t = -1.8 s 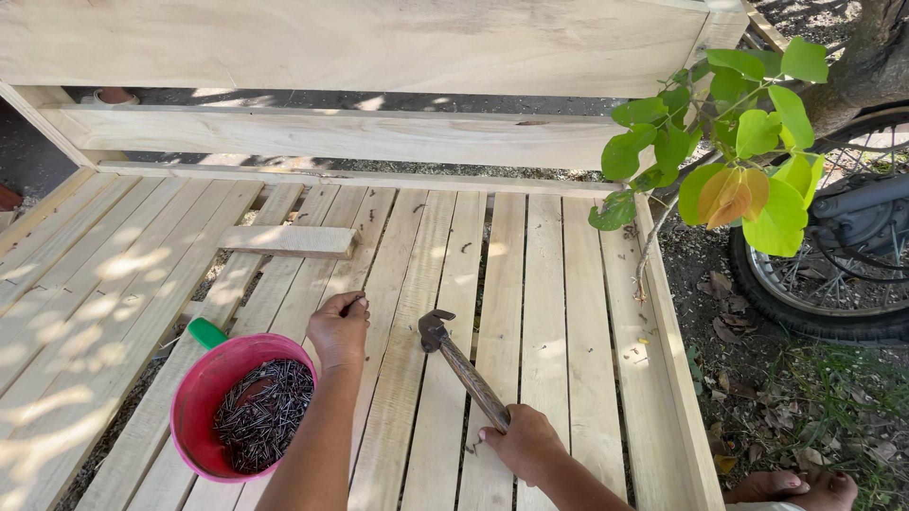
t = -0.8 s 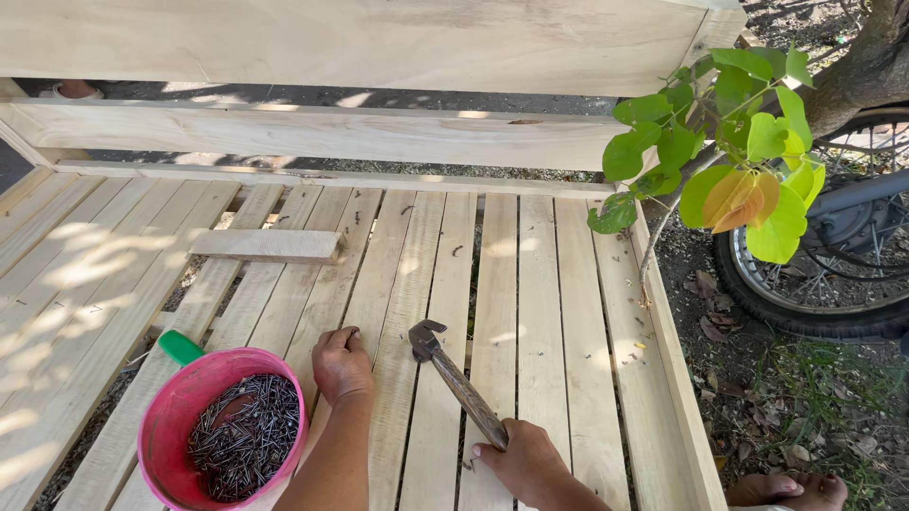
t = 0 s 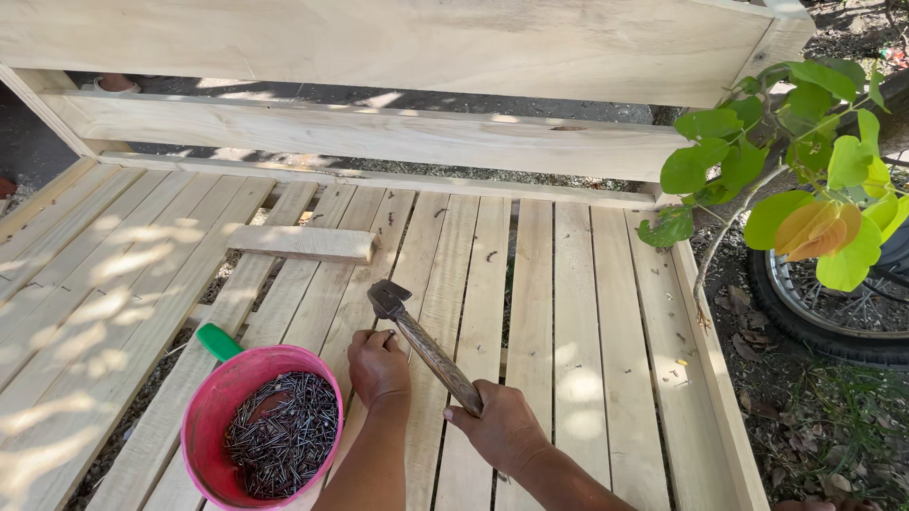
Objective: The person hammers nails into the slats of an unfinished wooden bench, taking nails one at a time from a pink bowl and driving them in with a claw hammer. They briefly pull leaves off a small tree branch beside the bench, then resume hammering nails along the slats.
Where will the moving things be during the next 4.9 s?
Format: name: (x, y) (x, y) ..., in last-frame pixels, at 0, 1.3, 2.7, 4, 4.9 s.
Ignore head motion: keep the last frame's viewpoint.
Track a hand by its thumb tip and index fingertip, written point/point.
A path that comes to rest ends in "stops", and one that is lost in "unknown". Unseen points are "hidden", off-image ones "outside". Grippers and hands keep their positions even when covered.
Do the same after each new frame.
claw hammer with wooden handle: (423, 343) (438, 352) (449, 367) (458, 372) (460, 375)
left hand: (392, 339)/(391, 336) (378, 352)/(371, 338) (377, 358)/(369, 331) (289, 373)/(281, 368) (283, 358)/(279, 351)
right hand: (445, 410)/(475, 420) (456, 412)/(484, 419) (469, 430)/(495, 439) (489, 440)/(510, 439) (492, 442)/(512, 440)

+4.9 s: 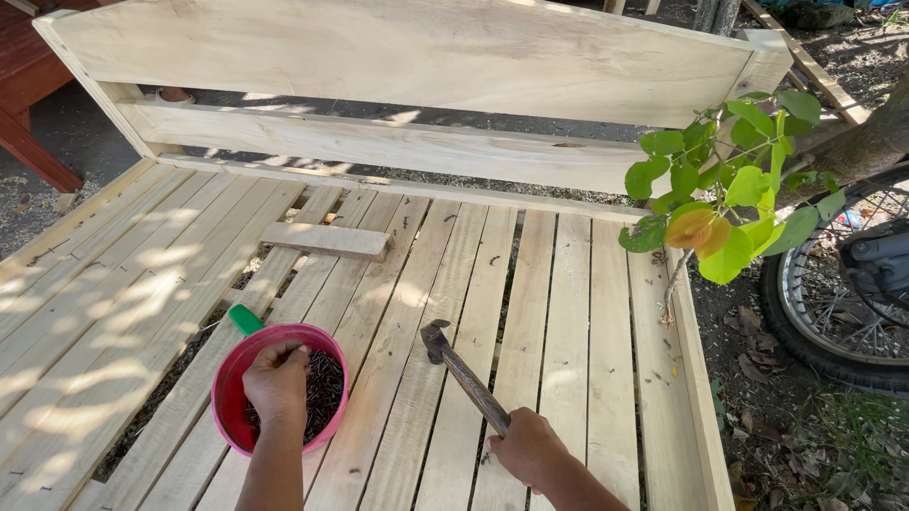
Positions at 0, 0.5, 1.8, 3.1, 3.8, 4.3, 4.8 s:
claw hammer with wooden handle: (464, 375) (468, 377) (456, 389) (409, 335) (410, 339) (406, 337) (416, 343)
small metal nail: (298, 351) (374, 323) (354, 329) (374, 329) (374, 330) (367, 324) hidden
left hand: (302, 348)/(299, 342) (377, 323)/(377, 316) (360, 328)/(358, 325) (376, 329)/(376, 327) (378, 330)/(378, 328) (368, 337)/(367, 325) (365, 343)/(359, 334)
right hand: (490, 440)/(510, 441) (496, 444)/(514, 443) (485, 457)/(506, 457) (427, 396)/(455, 407) stops

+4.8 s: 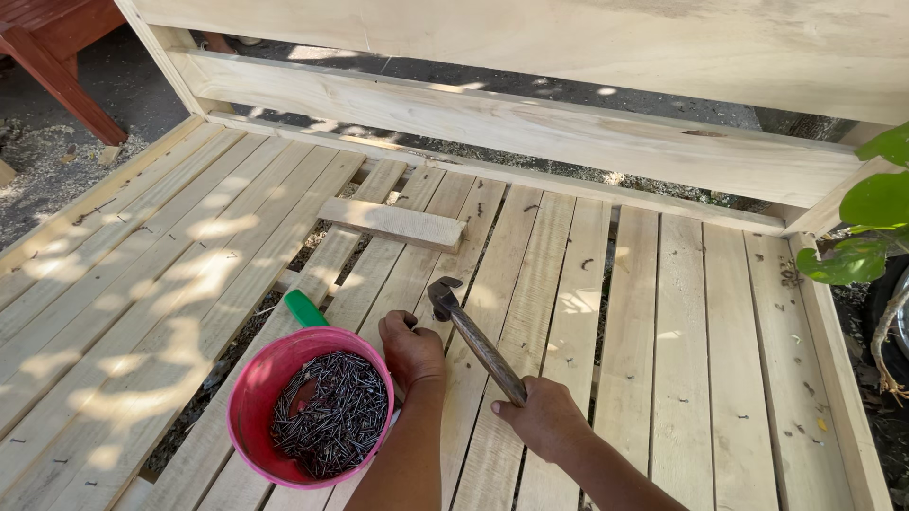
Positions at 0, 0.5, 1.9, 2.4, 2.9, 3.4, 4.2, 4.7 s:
claw hammer with wooden handle: (477, 341) (474, 343) (472, 368) (474, 370) (474, 371) (476, 372) stops
pink bowl of nails: (311, 407) (311, 407) (304, 393) (304, 399) (253, 411) (259, 417) stops
left hand: (416, 332)/(410, 322) (417, 330)/(412, 321) (340, 346)/(321, 337) (315, 359)/(316, 351) (246, 371)/(249, 362) (296, 373)/(276, 353) (268, 358)/(266, 343) (269, 369)/(268, 350)
right hand: (491, 403)/(519, 419) (489, 407)/(518, 420) (499, 439)/(522, 442) (502, 441)/(528, 443) (503, 444)/(525, 444) (505, 445)/(527, 447) stops

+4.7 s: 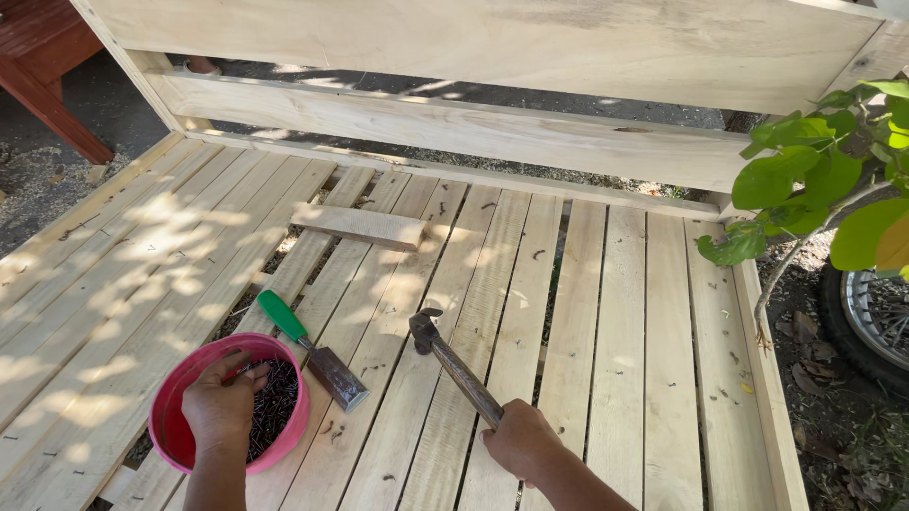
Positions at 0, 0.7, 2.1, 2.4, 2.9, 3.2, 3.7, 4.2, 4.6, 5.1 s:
claw hammer with wooden handle: (454, 366) (458, 371) (446, 330) (433, 333) (411, 323) (413, 328) (410, 297) (427, 314) (429, 322) (426, 328)
small metal nail: (250, 368) (347, 333) (375, 310) (378, 309) (381, 310) (381, 311) hidden hidden hidden hidden
left hand: (251, 371)/(249, 354) (355, 333)/(356, 323) (380, 310)/(378, 307) (382, 310)/(381, 308) (384, 311)/(383, 311) (382, 312)/(382, 312) (360, 329)/(353, 315) stops
right hand: (483, 433)/(505, 432) (487, 437)/(508, 432) (455, 397)/(486, 413) (447, 398)/(476, 412) (430, 384)/(460, 394) (432, 388)/(461, 397) (421, 361)/(447, 373) (438, 375)/(464, 390) (443, 379)/(467, 392) (443, 384)/(469, 395)

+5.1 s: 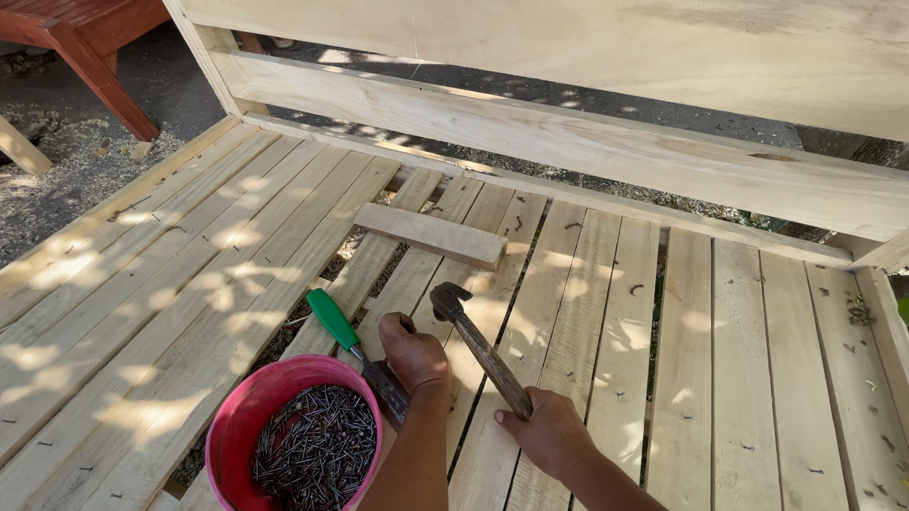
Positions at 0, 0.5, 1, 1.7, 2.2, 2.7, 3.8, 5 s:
claw hammer with wooden handle: (481, 348) (490, 357) (481, 374) (479, 369) (476, 364) (479, 371) (500, 373) (486, 344)
left hand: (411, 340)/(407, 328) (411, 334)/(413, 318) (427, 329)/(427, 319) (396, 339)/(388, 319) (430, 363)/(417, 328) (426, 382)/(407, 352) (414, 390)/(400, 358) (420, 388)/(414, 364)
right hand: (498, 413)/(526, 427) (502, 429)/(529, 447) (498, 444)/(527, 453) (499, 441)/(524, 449) (507, 435)/(527, 432) (543, 404)/(547, 401) (568, 351)/(556, 351) (510, 414)/(521, 407)

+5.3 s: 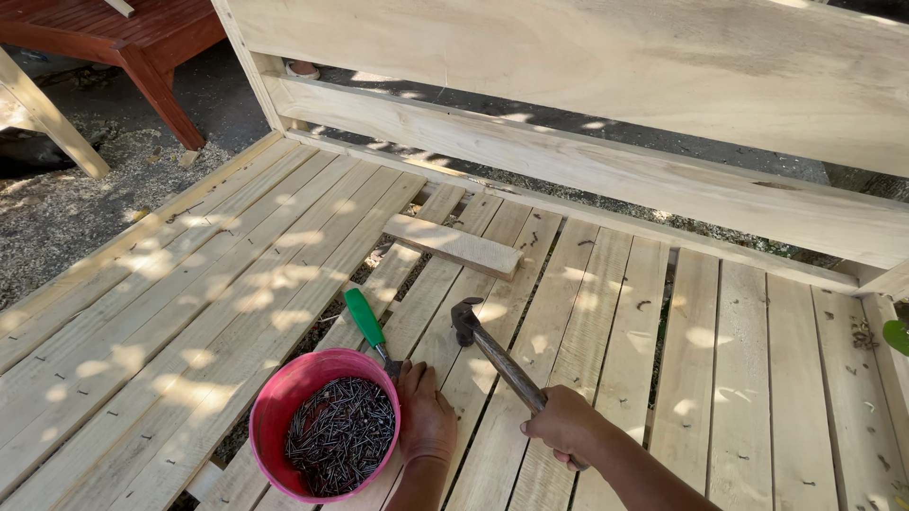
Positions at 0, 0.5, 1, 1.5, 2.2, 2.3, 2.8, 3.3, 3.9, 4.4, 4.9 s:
claw hammer with wooden handle: (500, 358) (489, 385) (501, 402) (510, 413) (515, 416) (518, 418) (519, 420) (519, 419) (520, 424) (502, 420) (524, 427)
small metal nail: hidden hidden hidden hidden (337, 363) (337, 363) (335, 368) (394, 339) (399, 349) (384, 341) (376, 331)
left hand: (435, 392)/(430, 368) (427, 387)/(426, 359) (340, 351)/(332, 344) (344, 380)/(345, 368) (337, 356)/(332, 342) (347, 368)/(330, 354) (338, 364)/(339, 353) (398, 341)/(395, 328) (406, 349)/(403, 345) (385, 340)/(385, 336) (378, 329)/(373, 326)
right hand: (522, 428)/(535, 423) (540, 464)/(535, 459) (560, 480)/(564, 473) (565, 493)/(576, 484) (563, 491)/(580, 485) (565, 487)/(579, 483) (566, 486)/(569, 482) (565, 485)/(567, 480) (560, 486)/(557, 480) (555, 491)/(556, 476) (563, 507)/(575, 488)

